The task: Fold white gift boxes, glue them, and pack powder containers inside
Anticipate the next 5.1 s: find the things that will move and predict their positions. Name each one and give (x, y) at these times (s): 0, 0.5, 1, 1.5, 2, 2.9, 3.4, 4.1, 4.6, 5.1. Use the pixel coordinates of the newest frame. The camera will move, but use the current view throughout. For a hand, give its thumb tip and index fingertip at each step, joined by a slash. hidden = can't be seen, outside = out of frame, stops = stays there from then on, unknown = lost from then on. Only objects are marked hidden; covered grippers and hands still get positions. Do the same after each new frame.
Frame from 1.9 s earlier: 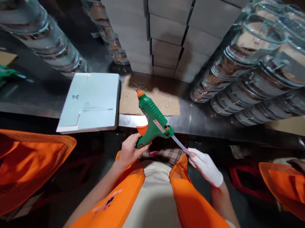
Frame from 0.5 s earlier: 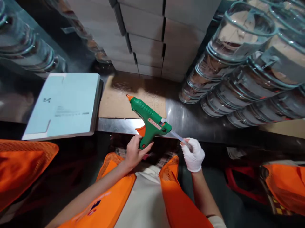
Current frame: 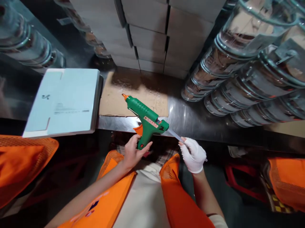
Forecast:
green hot glue gun: (147, 119) (133, 128) (117, 135) (126, 131) (140, 125) (156, 109) (152, 110) stops
long translucent glue stick: (181, 140) (181, 150) (175, 156) (175, 151) (180, 148) (190, 130) (178, 133) (157, 148) stops
white gift box: (65, 101) (65, 101) (65, 101) (65, 101) (65, 101) (65, 101) (74, 98) (107, 158) (106, 142) (126, 151)
left hand: (149, 141)/(142, 140) (143, 145)/(136, 142) (137, 146)/(132, 145) (137, 147)/(129, 145) (142, 146)/(133, 146) (160, 131)/(149, 126) (58, 91)/(40, 97) (84, 152)/(95, 142) (95, 155)/(94, 144) (110, 170)/(113, 148)
right hand: (182, 142)/(180, 139) (183, 151)/(176, 144) (177, 157)/(169, 152) (176, 151)/(170, 145) (175, 145)/(173, 143) (180, 122)/(181, 119) (177, 134)/(179, 127) (127, 149)/(133, 149) (150, 173)/(165, 141) (133, 151)/(140, 136)

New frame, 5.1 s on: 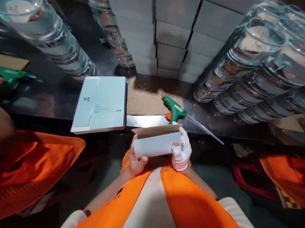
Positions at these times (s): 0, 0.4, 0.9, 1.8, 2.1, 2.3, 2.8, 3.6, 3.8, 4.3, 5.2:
green hot glue gun: (174, 109) (174, 109) (182, 109) (182, 119) (182, 123) (182, 126) (195, 113) (185, 108) stops
long translucent glue stick: (205, 129) (205, 129) (219, 106) (219, 149) (219, 163) (219, 173) (242, 141) (219, 125) stops
white gift box: (157, 143) (123, 130) (138, 138) (155, 138) (156, 137) (157, 136) (151, 137) (159, 142) (157, 145) (148, 138) (167, 121)
left hand: (149, 157)/(146, 142) (122, 143)/(115, 141) (128, 134)/(122, 128) (154, 133)/(151, 127) (154, 134)/(150, 128) (153, 136)/(149, 129) (144, 134)/(139, 128) (147, 136)/(143, 126) (142, 136)/(137, 125) (125, 125)/(123, 124) (155, 124)/(153, 108)
right hand: (171, 140)/(171, 130) (176, 120)/(178, 123) (183, 122)/(185, 121) unknown

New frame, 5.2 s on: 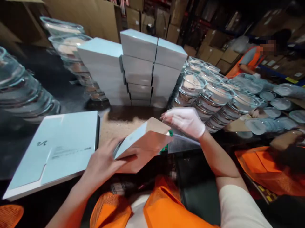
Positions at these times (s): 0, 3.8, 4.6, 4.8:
green hot glue gun: (168, 139) (168, 139) (164, 130) (164, 128)
long translucent glue stick: (187, 139) (187, 139) (197, 135) (200, 133)
white gift box: (142, 146) (135, 146) (134, 160) (128, 164)
left hand: (128, 151)/(125, 136) (127, 161)/(120, 150) (123, 166)/(117, 156) (119, 161)/(115, 156)
right hand: (168, 113)/(165, 113) (149, 137)/(156, 124) unknown

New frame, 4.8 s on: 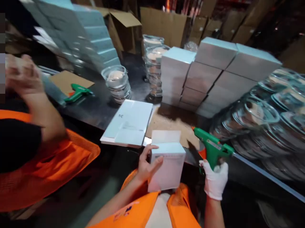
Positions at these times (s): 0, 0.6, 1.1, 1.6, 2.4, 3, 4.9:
green hot glue gun: (213, 146) (203, 155) (193, 164) (199, 156) (208, 145) stops
long translucent glue stick: (268, 177) (254, 207) outside (240, 206) (241, 176) stops
white gift box: (167, 163) (174, 164) (176, 166) (174, 165) (179, 170) (175, 171) (182, 48)
left hand: (161, 156)/(158, 150) (173, 159)/(170, 152) (175, 162)/(172, 154) (171, 161)/(167, 153) (175, 164)/(170, 156) (174, 164)/(171, 160) (133, 119)/(122, 117)

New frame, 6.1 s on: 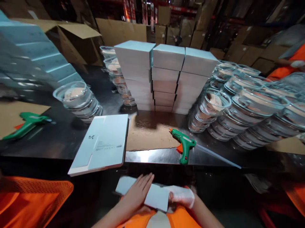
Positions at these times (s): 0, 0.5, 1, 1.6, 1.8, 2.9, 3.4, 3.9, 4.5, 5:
green hot glue gun: (184, 142) (184, 142) (184, 142) (183, 140) (181, 141) (179, 150) (178, 157) (181, 150) (183, 143) (183, 143)
long translucent glue stick: (218, 156) (218, 156) (218, 156) (218, 159) (214, 154) (223, 188) (229, 211) (223, 181) (218, 160) (218, 160)
white gift box: (145, 193) (153, 176) (159, 171) (143, 165) (138, 166) (156, 169) (154, 167) (150, 168) (158, 175) (156, 181)
left hand: (149, 210)/(155, 178) (141, 181)/(142, 161) (151, 186)/(146, 168) (135, 173)/(131, 168) (129, 170)/(124, 167) (152, 162)/(149, 157) (151, 166)/(147, 160) (143, 166)/(139, 160) (149, 171)/(147, 163) (148, 170)/(147, 167)

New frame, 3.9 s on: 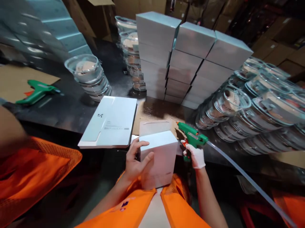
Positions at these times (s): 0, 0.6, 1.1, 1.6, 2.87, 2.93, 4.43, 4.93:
green hot glue gun: (188, 144) (189, 138) stops
long translucent glue stick: (221, 179) (220, 160) stops
white gift box: (158, 155) (165, 163) (162, 169) (161, 150) (156, 140) (156, 139) (223, 134) hidden
clear round powder container: (234, 100) (234, 100) (234, 100) (234, 100) (231, 105) (231, 105) (260, 86) (246, 103)
left hand: (151, 152)/(148, 146) (157, 157)/(154, 150) (156, 157)/(154, 154) (143, 136)/(139, 134) (155, 153)/(148, 147) (156, 153)/(148, 145) (216, 121)/(214, 124) unknown

